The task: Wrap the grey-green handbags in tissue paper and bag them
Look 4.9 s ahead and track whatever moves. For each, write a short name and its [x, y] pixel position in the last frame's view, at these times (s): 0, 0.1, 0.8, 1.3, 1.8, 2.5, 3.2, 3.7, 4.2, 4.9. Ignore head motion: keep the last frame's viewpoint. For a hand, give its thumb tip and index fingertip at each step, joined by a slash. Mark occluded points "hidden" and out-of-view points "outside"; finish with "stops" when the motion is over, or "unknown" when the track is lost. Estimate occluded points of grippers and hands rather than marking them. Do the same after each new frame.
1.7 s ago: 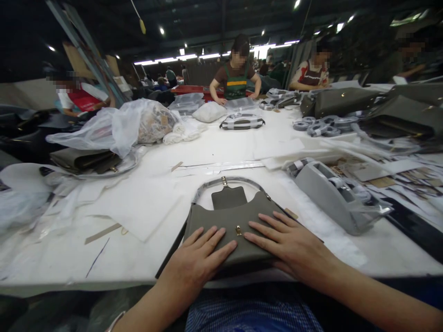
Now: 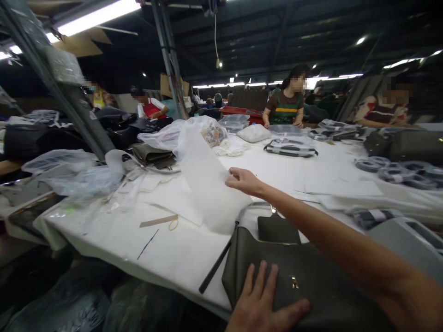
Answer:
grey-green handbag with gold clasp: [294, 277] [299, 283] [288, 279] [290, 278] [299, 279] [295, 281] hidden hidden [291, 267] [291, 266]
white tissue paper sheet: [210, 180] [219, 167] [287, 277] [291, 276] [307, 277] [301, 279] hidden hidden [293, 264] [291, 261]
left hand: [298, 331]/[309, 301] outside/[306, 302] outside/[298, 303] outside/[296, 305] outside/[325, 298] [299, 312]/[294, 272] unknown
right hand: [229, 184]/[226, 182] [253, 190]/[248, 188] [329, 329]/[296, 280] outside/[299, 284] outside/[301, 284] outside/[300, 287] unknown

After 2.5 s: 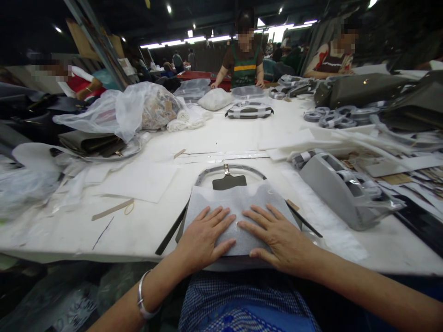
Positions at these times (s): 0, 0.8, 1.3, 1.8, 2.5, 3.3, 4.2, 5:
grey-green handbag with gold clasp: [235, 221] hidden hidden [234, 213] [235, 212] [235, 199] [236, 204] [236, 211]
white tissue paper sheet: [235, 219] hidden hidden [233, 210] [235, 210] [235, 203] [238, 206] [244, 214]

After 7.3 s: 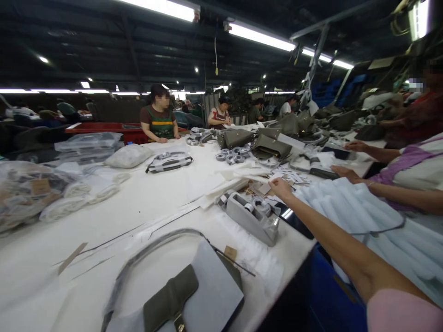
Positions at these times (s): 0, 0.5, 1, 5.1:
grey-green handbag with gold clasp: hidden hidden [174, 324] outside
white tissue paper sheet: hidden hidden [200, 314] outside
white rectangular foam pad: hidden [257, 181] [225, 212] outside

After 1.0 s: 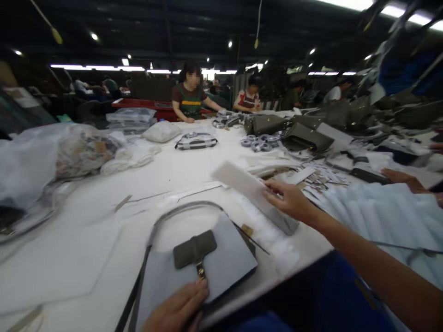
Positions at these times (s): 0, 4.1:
white tissue paper sheet: [218, 267] [186, 275]
white rectangular foam pad: [251, 192] [203, 277]
right hand: [264, 194]/[258, 189] [236, 290]/[224, 282]

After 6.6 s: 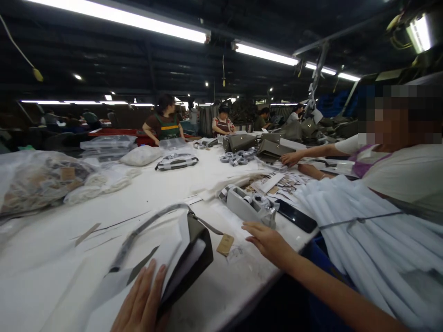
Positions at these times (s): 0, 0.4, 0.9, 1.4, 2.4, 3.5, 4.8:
grey-green handbag with gold clasp: [169, 265] [164, 261] [162, 264] [157, 271] [159, 290] [157, 292] [161, 290]
white tissue paper sheet: [155, 260] [151, 252] [143, 258] [139, 259] [144, 288] [141, 289] [135, 287]
white rectangular foam pad: hidden [151, 266] [145, 275] [134, 282] [159, 293] [158, 295] [154, 299]
narrow translucent wrapping strip: [244, 242] [241, 234] [234, 244] [213, 313] [203, 208] [184, 250] [185, 244]
right hand: [248, 239]/[239, 230] [245, 232]/[241, 235] [233, 227]/[229, 229] [192, 285]/[190, 250] [185, 231]/[191, 228] [194, 251]/[198, 252] [191, 232]/[184, 239]

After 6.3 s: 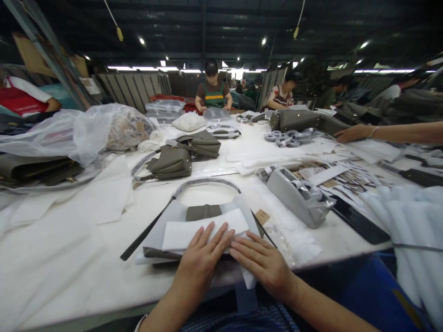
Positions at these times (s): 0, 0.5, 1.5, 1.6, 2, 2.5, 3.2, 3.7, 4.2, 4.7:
narrow translucent wrapping strip: [246, 267] [245, 255] [241, 263] [243, 267] [246, 279] [247, 290] [249, 308] [250, 263] [239, 235] [240, 232]
left hand: [209, 252]/[231, 232] [215, 249]/[235, 235] [209, 259]/[234, 235] [215, 264]/[236, 236] [231, 252]/[238, 234] [234, 253]/[241, 233] [231, 251]/[238, 233] [231, 251]/[238, 237] [226, 251]/[233, 241] [224, 255]/[238, 234]
right hand: [247, 262]/[230, 253] [223, 215]/[217, 206] [249, 261]/[236, 246] [251, 255]/[236, 247] [255, 255]/[239, 248] [260, 297]/[244, 286] [262, 326]/[244, 314] [261, 256]/[241, 252] [233, 225]/[234, 227] [233, 218]/[236, 219]

